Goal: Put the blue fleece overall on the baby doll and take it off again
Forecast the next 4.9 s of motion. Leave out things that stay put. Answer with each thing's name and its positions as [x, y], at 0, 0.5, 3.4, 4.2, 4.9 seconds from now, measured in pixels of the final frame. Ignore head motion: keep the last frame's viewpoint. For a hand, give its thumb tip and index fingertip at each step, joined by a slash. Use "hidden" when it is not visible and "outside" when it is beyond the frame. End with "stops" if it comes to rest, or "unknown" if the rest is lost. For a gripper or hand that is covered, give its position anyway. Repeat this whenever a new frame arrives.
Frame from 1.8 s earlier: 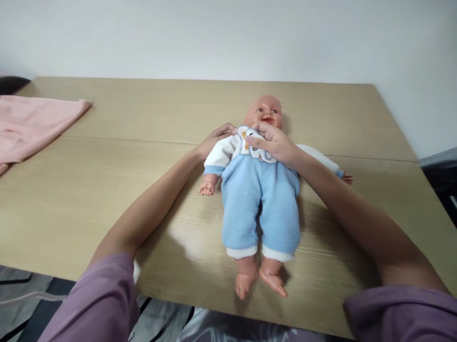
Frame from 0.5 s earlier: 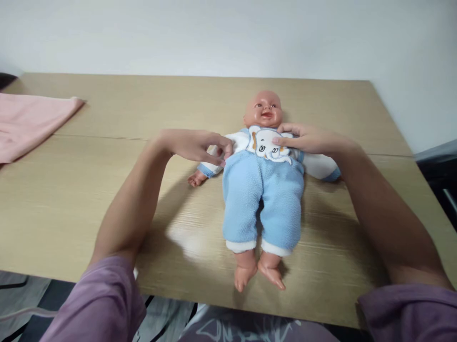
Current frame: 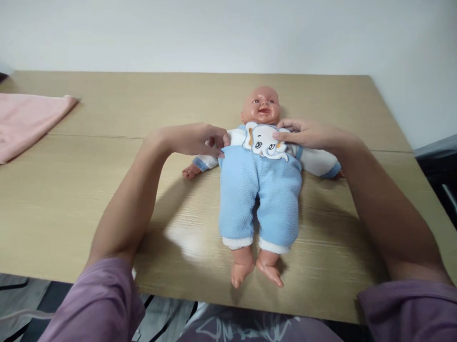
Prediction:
blue fleece overall: [260, 180] [258, 186] [254, 187] [255, 186] [258, 189]
left hand: [225, 158]/[224, 152] [284, 147]/[285, 135] [279, 130]/[275, 131] [285, 138]/[285, 123] [301, 162]/[287, 161]
right hand: [266, 138]/[270, 140] [317, 178]/[322, 159] [295, 148]/[292, 146] [322, 167]/[330, 150] [296, 168]/[301, 165]

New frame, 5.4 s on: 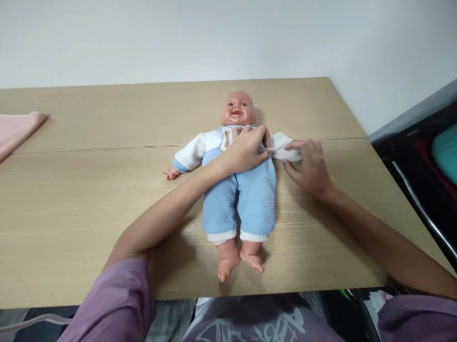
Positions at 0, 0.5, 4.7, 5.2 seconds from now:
baby doll: [239, 168] [238, 169] hidden [230, 153]
blue fleece overall: [239, 184] [239, 184] hidden [225, 180]
left hand: [266, 152]/[266, 146] [277, 152]/[283, 138] unknown
right hand: [282, 162]/[284, 150] [296, 157]/[307, 134] [268, 185]/[278, 194] [269, 184]/[280, 193]

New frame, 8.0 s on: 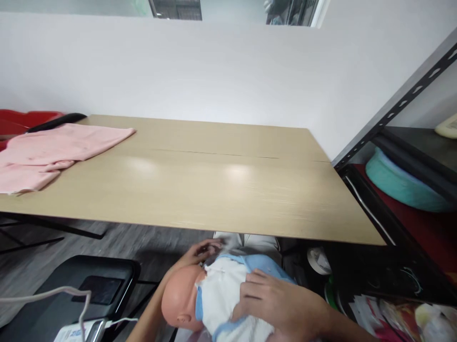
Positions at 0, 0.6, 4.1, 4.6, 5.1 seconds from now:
baby doll: [232, 299] [241, 282] [246, 285] stops
blue fleece overall: [264, 268] [262, 261] [281, 280] [330, 283] [387, 297]
left hand: [220, 247]/[222, 241] [231, 295]/[238, 269] [226, 256]/[223, 259] [226, 255]/[223, 257] [227, 253]/[224, 253]
right hand: outside/[227, 320] [255, 300]/[265, 312] [302, 269]/[304, 275] [370, 276]/[376, 282] [403, 273]/[409, 279]

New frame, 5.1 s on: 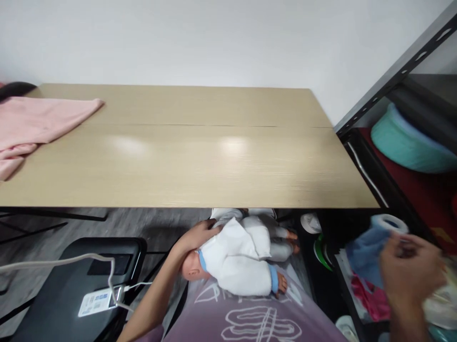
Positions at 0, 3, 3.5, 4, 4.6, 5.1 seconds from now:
baby doll: [243, 252] [244, 128] [238, 139] [229, 109] [224, 95] [225, 100]
right hand: [391, 232]/[394, 236] [276, 179]/[272, 167] [260, 144]/[256, 150] [263, 151]/[268, 148] [265, 156]/[266, 149] [263, 155]/[266, 149]

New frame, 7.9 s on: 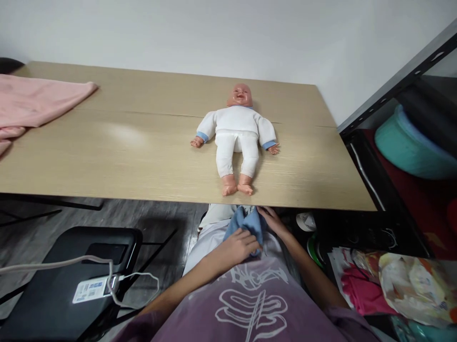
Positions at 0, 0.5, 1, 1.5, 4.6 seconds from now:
blue fleece overall: [246, 225] [259, 242] [257, 177] [242, 120] [240, 171]
left hand: [258, 255]/[258, 249] [247, 241]/[245, 200] [231, 146]/[228, 151] [257, 51]/[257, 70] [235, 193]/[235, 177]
right hand: [255, 206]/[253, 205] [286, 233]/[280, 239] [305, 161]/[303, 154] [275, 115]/[255, 101] unknown

